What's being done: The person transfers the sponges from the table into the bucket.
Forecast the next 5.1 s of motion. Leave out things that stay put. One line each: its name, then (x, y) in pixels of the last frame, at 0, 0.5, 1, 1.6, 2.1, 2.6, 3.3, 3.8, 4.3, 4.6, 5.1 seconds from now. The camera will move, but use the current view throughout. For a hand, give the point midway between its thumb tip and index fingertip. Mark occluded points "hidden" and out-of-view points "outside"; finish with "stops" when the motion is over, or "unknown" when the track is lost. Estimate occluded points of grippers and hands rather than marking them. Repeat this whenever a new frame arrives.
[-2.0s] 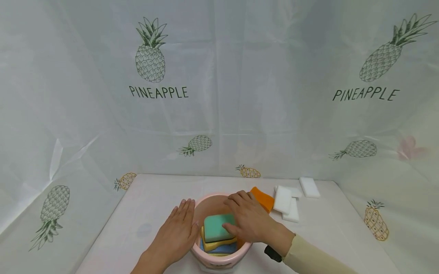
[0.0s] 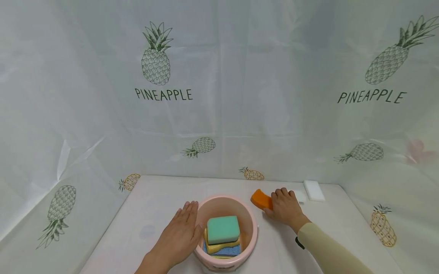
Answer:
orange sponge: (263, 201) (263, 201) (262, 197) (259, 183) (229, 218) (225, 232) (226, 247) stops
white sponge: (288, 205) (288, 205) (288, 205) (288, 205) (288, 205) (288, 205) (288, 205) (288, 205) (288, 205) (288, 205) (289, 217)
right hand: (273, 208) (274, 210) (271, 206) (270, 192) (239, 223) (233, 238) (239, 232) (275, 204) (301, 207) (303, 212) (301, 213)

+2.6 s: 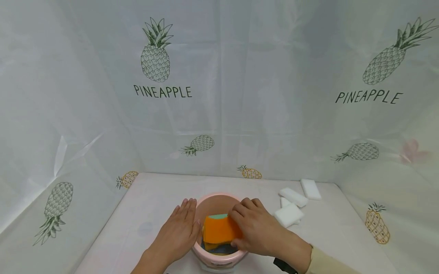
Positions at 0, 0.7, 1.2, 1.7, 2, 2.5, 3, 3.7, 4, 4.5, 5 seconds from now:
orange sponge: (223, 230) (225, 244) stops
white sponge: (288, 215) (288, 215) (288, 215) (288, 215) (288, 215) (287, 215) (283, 205) (274, 197) (269, 193) (243, 192) (223, 213)
right hand: (231, 235) (237, 229) (273, 202) (299, 205) (300, 210) (298, 211) (292, 211) (284, 203) (280, 199) (252, 197) (229, 217)

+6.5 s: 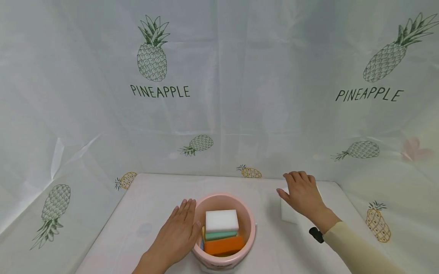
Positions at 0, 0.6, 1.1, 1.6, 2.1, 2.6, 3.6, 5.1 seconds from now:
white sponge: (291, 194) (291, 194) (291, 194) (291, 193) (293, 195) (289, 193) (244, 191) (222, 214)
right hand: (285, 186) (302, 196) (300, 200) (302, 205) (303, 205) (301, 199) (253, 195) (228, 216)

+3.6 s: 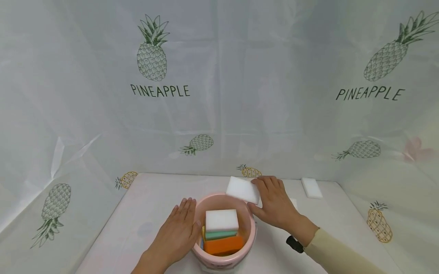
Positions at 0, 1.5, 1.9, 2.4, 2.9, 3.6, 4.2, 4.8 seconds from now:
white sponge: (244, 190) (222, 214) stops
right hand: (253, 195) (228, 216) (237, 207) (279, 199) (287, 213) (308, 217) (313, 222) (311, 219)

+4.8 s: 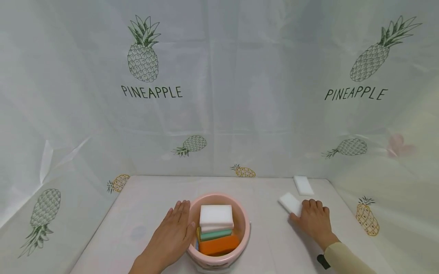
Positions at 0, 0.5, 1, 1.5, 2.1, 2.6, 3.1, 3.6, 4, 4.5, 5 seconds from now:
white sponge: (292, 204) (286, 201) (275, 195) (253, 186) (227, 206) (219, 233) stops
right hand: (303, 217) (296, 211) (285, 203) (263, 192) (236, 211) (229, 235) (226, 237) (226, 228) (241, 204) (270, 190) (301, 190)

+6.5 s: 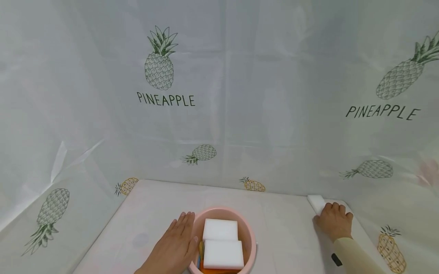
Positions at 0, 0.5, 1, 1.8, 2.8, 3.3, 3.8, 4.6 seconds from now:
white sponge: (318, 204) (318, 205) (316, 206) (304, 206) (259, 200) (225, 217) (221, 226) (221, 225)
right hand: (330, 218) (329, 220) (330, 221) (317, 218) (270, 207) (239, 222) (233, 229) (233, 230)

